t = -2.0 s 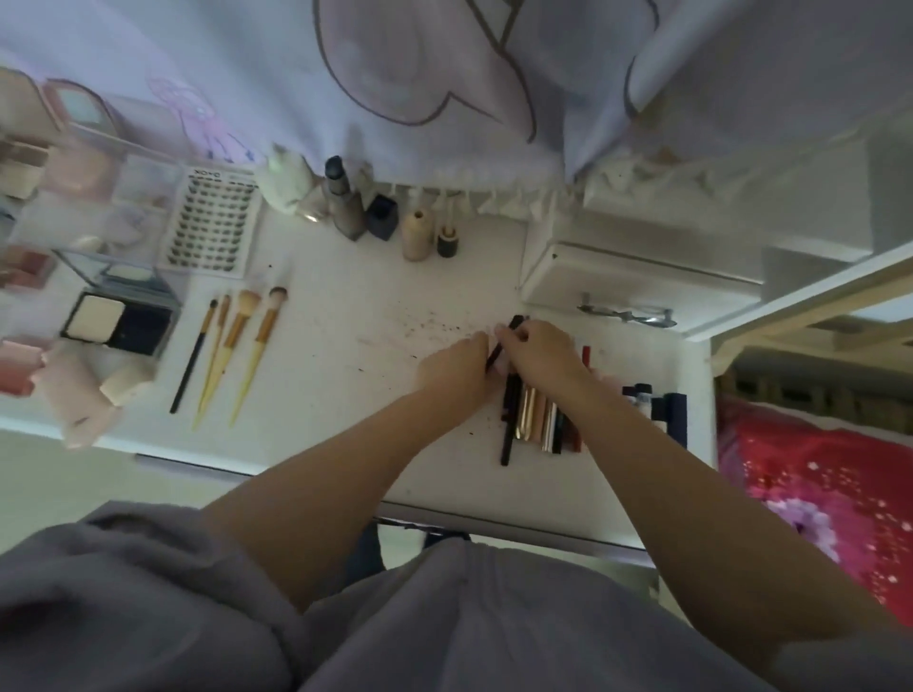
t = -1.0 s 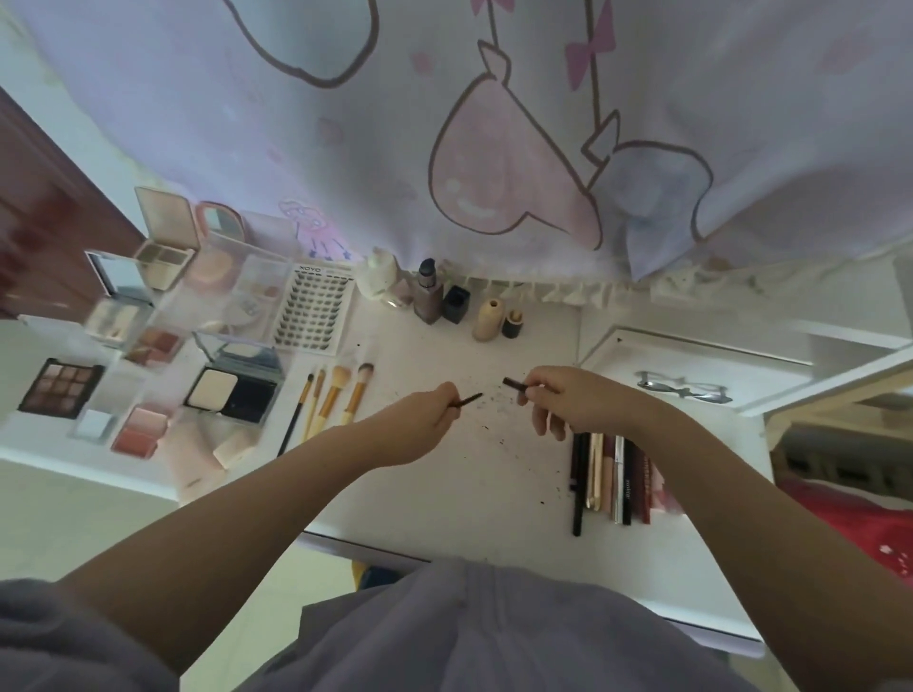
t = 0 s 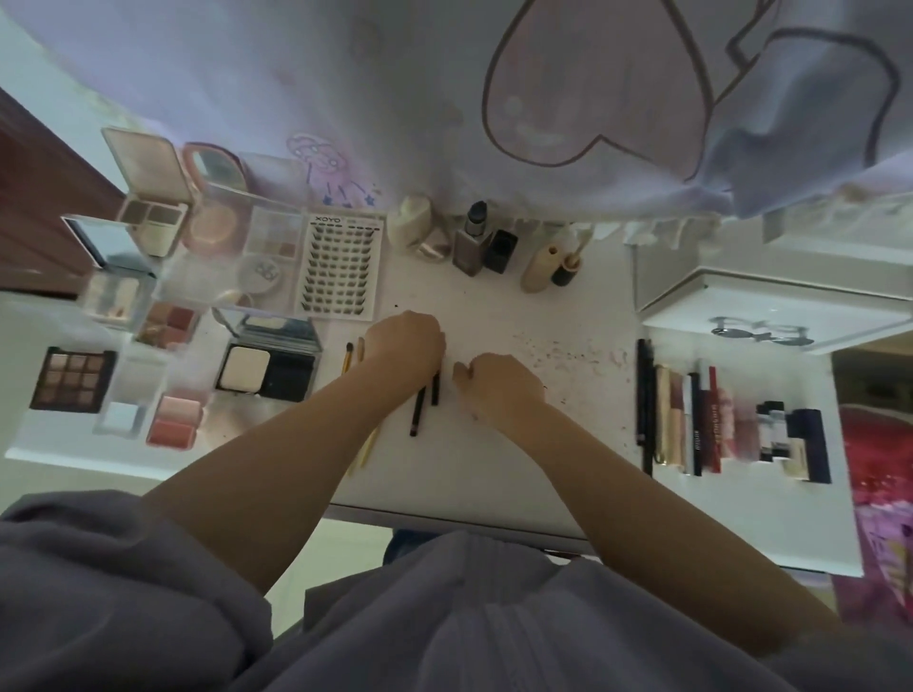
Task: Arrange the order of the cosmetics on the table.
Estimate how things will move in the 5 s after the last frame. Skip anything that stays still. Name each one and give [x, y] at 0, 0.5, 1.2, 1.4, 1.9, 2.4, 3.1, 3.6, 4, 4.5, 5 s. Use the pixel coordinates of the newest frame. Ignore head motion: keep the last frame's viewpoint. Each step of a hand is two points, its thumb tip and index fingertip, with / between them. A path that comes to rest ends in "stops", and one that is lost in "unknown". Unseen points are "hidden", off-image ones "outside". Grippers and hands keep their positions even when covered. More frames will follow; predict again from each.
black eyeliner pen: [418, 407] [436, 393] stops
black eyeliner pen: [641, 394] [646, 381] [609, 387] [579, 400] [474, 354] [443, 389] [454, 394] stops
black pen cap: hidden hidden hidden hidden [564, 362] [461, 378] [455, 393] stops
long black makeup pencil: [649, 408] [649, 408] [649, 408] [649, 408] [649, 408] [649, 408] [649, 419] [590, 425] [567, 382] [485, 394] [460, 401]
left hand: [432, 327]/[419, 348] [635, 377]/[626, 374] [599, 385]/[587, 381] [568, 396]/[555, 399] [469, 350]/[471, 361] [453, 348]/[432, 365] [647, 386]/[633, 380] [620, 351]/[624, 370] [560, 372]/[563, 396] [490, 327]/[473, 345] [472, 327]/[456, 339]
right hand: [461, 359]/[477, 393] [654, 343]/[647, 360] [601, 368]/[604, 398] [576, 387]/[575, 418] [563, 367]/[562, 378] [463, 369]/[474, 389] [651, 334]/[665, 341] [616, 336]/[625, 357] [576, 366]/[573, 382] [526, 375]/[538, 374] [491, 368]/[501, 387]

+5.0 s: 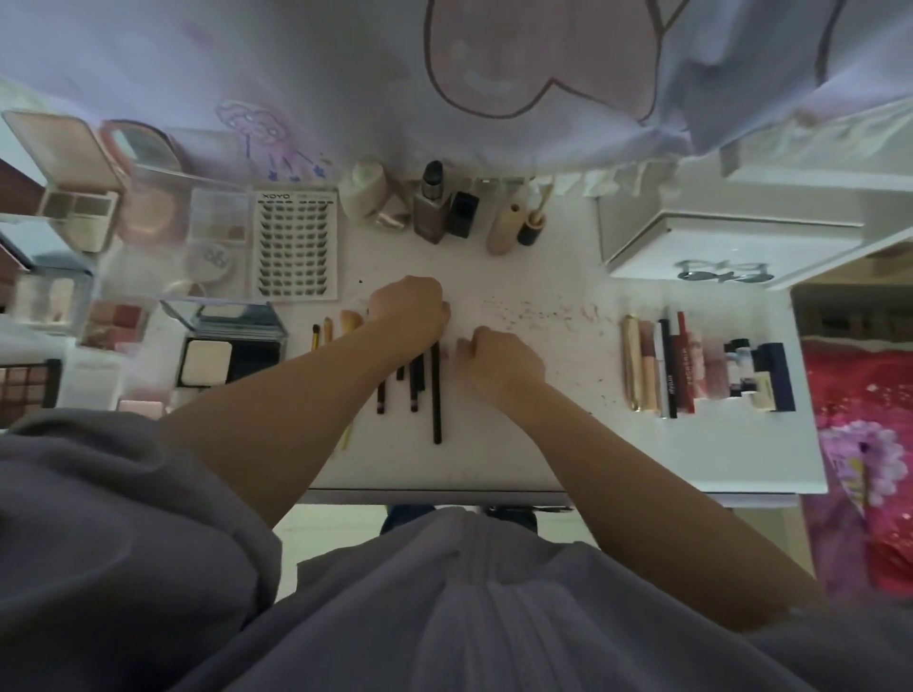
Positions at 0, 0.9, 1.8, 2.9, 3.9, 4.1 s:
long black makeup pencil: [435, 372] [459, 389] stops
gold mascara tube: [632, 362] [607, 339] [586, 352] [579, 352] [597, 352] [589, 352]
gold mascara wand: hidden hidden [712, 396] [703, 385] [709, 371] [690, 371]
left hand: [440, 296]/[426, 311] [593, 342]/[573, 331] [569, 337]/[542, 337] [554, 336]/[528, 333] [558, 329]/[535, 329] [550, 327]/[527, 327]
right hand: [465, 336]/[476, 355] [578, 305]/[610, 330] [594, 311]/[595, 344] [590, 311]/[578, 339] [589, 289]/[577, 325] [582, 302]/[570, 317]

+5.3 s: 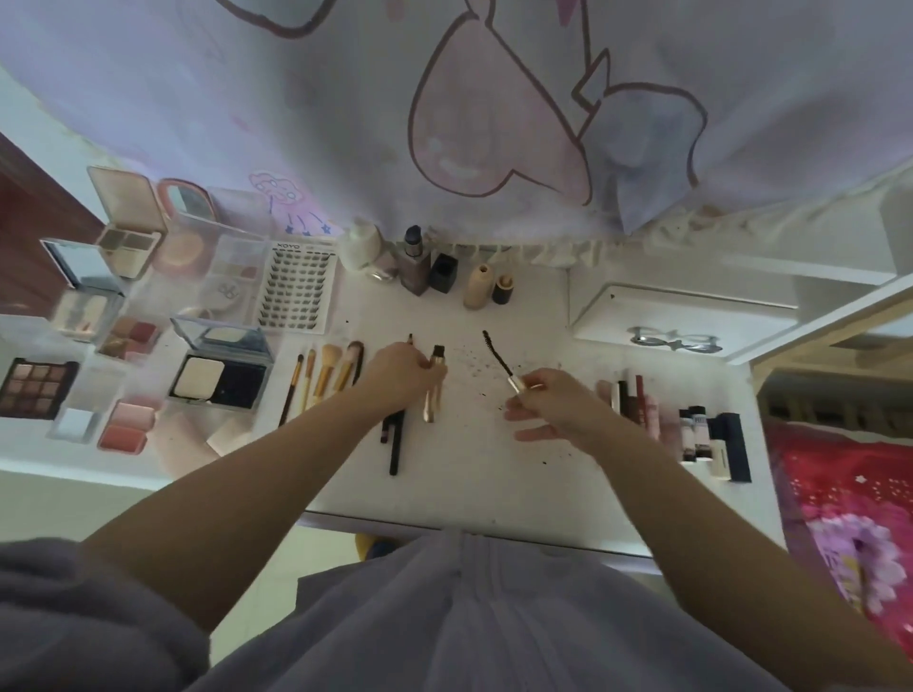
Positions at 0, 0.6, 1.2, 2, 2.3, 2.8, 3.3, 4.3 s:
gold mascara tube: [434, 385] [407, 383] [460, 380] stops
gold mascara wand: [509, 374] [419, 373] [470, 367] stops
pinkish-brown lip gloss tube: hidden hidden [601, 424] [510, 381] [494, 378] [501, 379] [499, 384] [469, 382]
pinkish-brown lip gloss applicator: hidden hidden hidden hidden hidden hidden [520, 382] [503, 394]
left hand: [441, 359]/[421, 388] [428, 362]/[400, 376] [599, 407]/[580, 399] [505, 384]/[492, 394] [488, 379]/[469, 385] [491, 381]/[475, 381] [496, 386]/[483, 387] [469, 375]/[448, 377]
right hand: [514, 392]/[509, 389] [432, 390]/[449, 406] [603, 378]/[607, 389] [517, 370]/[518, 382] [504, 367]/[504, 386] [510, 356]/[513, 383] [524, 366]/[520, 392] [500, 395]/[509, 412]

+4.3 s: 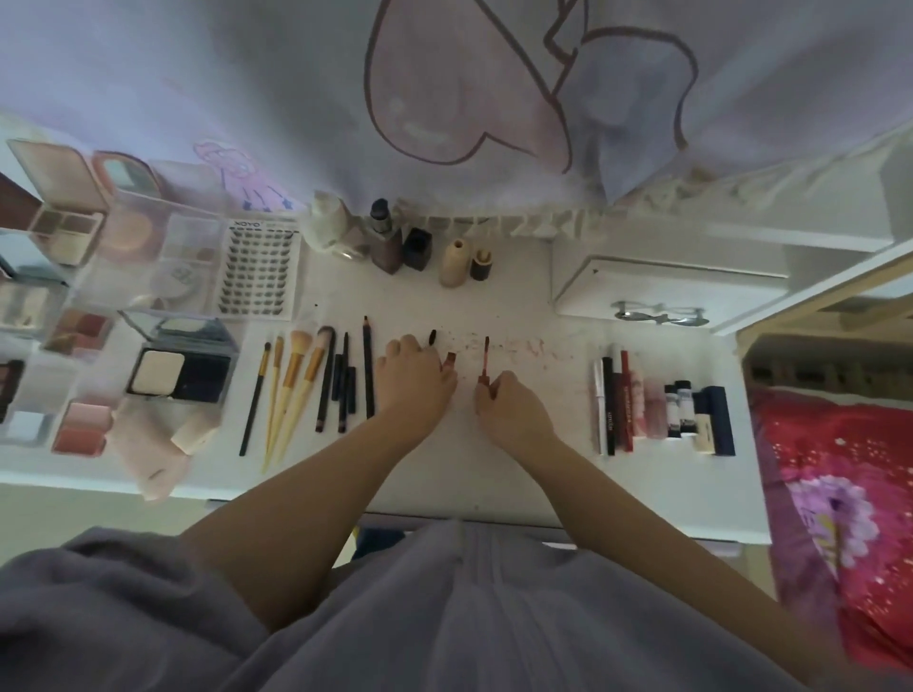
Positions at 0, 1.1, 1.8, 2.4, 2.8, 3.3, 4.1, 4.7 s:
pinkish-brown lip gloss tube: [448, 365] [427, 381] stops
pinkish-brown lip gloss applicator: [484, 377] [445, 379] stops
silver mascara tube: [601, 407] [586, 401] [530, 353] [527, 334] [537, 334] [531, 331] [531, 339] [525, 337]
silver mascara wand: hidden hidden [562, 357] [552, 335] stops
left hand: [447, 358]/[426, 360] [593, 392]/[565, 378] [519, 356]/[498, 347] [523, 336]/[499, 331] [537, 337]/[506, 336] [531, 334]/[504, 329] [533, 342]/[505, 337] [523, 339]/[498, 332]
right hand: [480, 378]/[490, 395] [589, 354]/[599, 373] [546, 328]/[545, 373] [545, 309]/[543, 344] [560, 311]/[562, 347] [558, 309]/[556, 340] [555, 325]/[552, 350] [561, 322]/[550, 345]

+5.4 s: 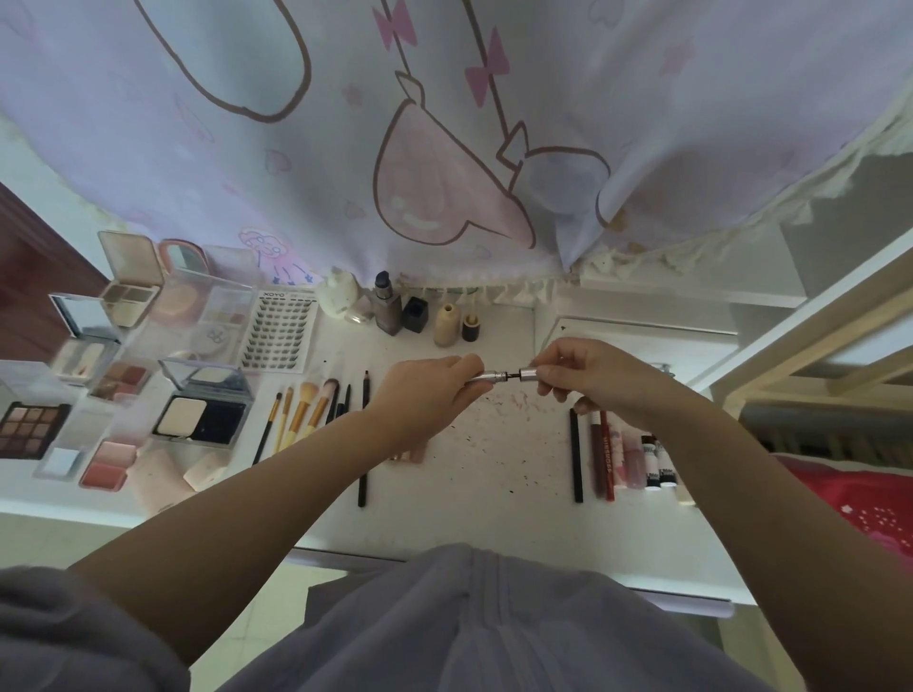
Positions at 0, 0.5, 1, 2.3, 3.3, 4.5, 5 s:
silver mascara tube: [489, 377] [448, 395] [442, 429] hidden hidden [440, 424] [440, 424]
silver mascara wand: [528, 374] [516, 407] [459, 425] [450, 399] stops
black eyeliner pen: [576, 455] [576, 455] [576, 455] [526, 409] [460, 421] [466, 415] [466, 415]
black pen cap: hidden hidden hidden hidden [496, 442] [477, 441] hidden
dark red lip gloss tube: [599, 459] [599, 459] [599, 459] [599, 459] [599, 459] [583, 422] [566, 404]
left hand: [486, 380]/[470, 375] [448, 401]/[442, 408] [449, 412]/[426, 417] [520, 411]/[514, 418] [472, 401]/[454, 420] [576, 423]/[557, 420] [548, 404]/[530, 405]
right hand: [535, 369]/[531, 374] [531, 419]/[523, 419] [452, 426]/[464, 445] [523, 404]/[524, 427] [493, 422]/[503, 447] [572, 386]/[590, 415] [568, 381]/[572, 395]

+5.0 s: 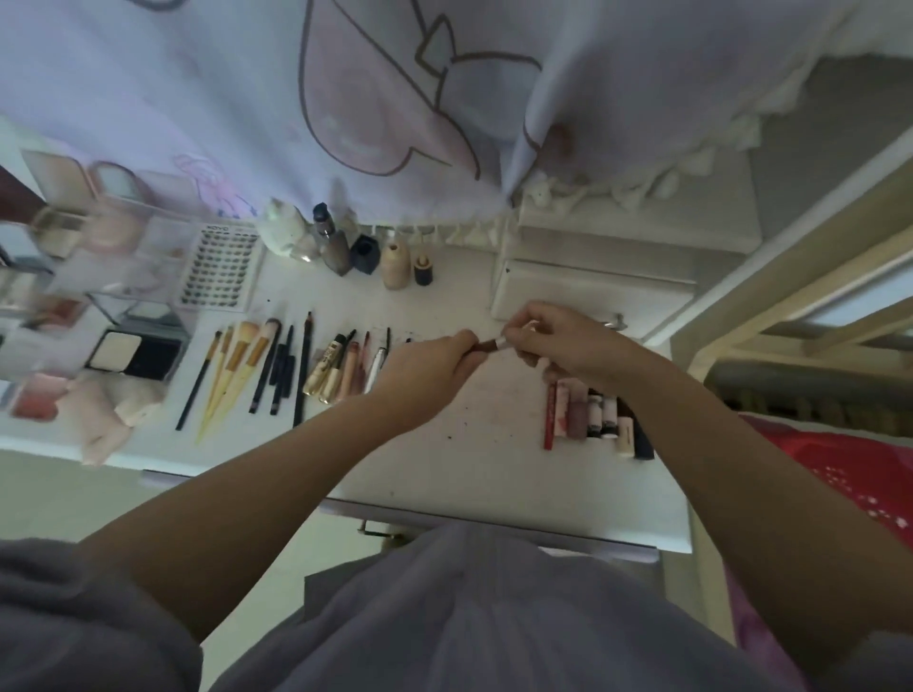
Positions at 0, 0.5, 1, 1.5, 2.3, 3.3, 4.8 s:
dark red lip gloss tube: [485, 347] [454, 362] [432, 370] [424, 388] [455, 387] [434, 385] [425, 375]
silver-capped lip gloss applicator: [504, 341] [482, 357] [470, 363] [460, 379] [489, 383] [463, 388] [458, 359]
red lip pencil: [549, 410] [549, 410] [549, 410] [549, 410] [549, 410] [549, 410] [523, 377]
left hand: [481, 349]/[466, 350] [454, 361]/[438, 361] [437, 363]/[427, 360] [430, 379]/[419, 376] [456, 383]/[446, 380] [446, 361]/[419, 379] [519, 376]/[513, 379]
right hand: [501, 326]/[505, 340] [485, 335]/[489, 375] [472, 336]/[475, 379] [468, 363]/[469, 388] [498, 367]/[492, 383] [461, 396]/[468, 410] [520, 356]/[524, 388]

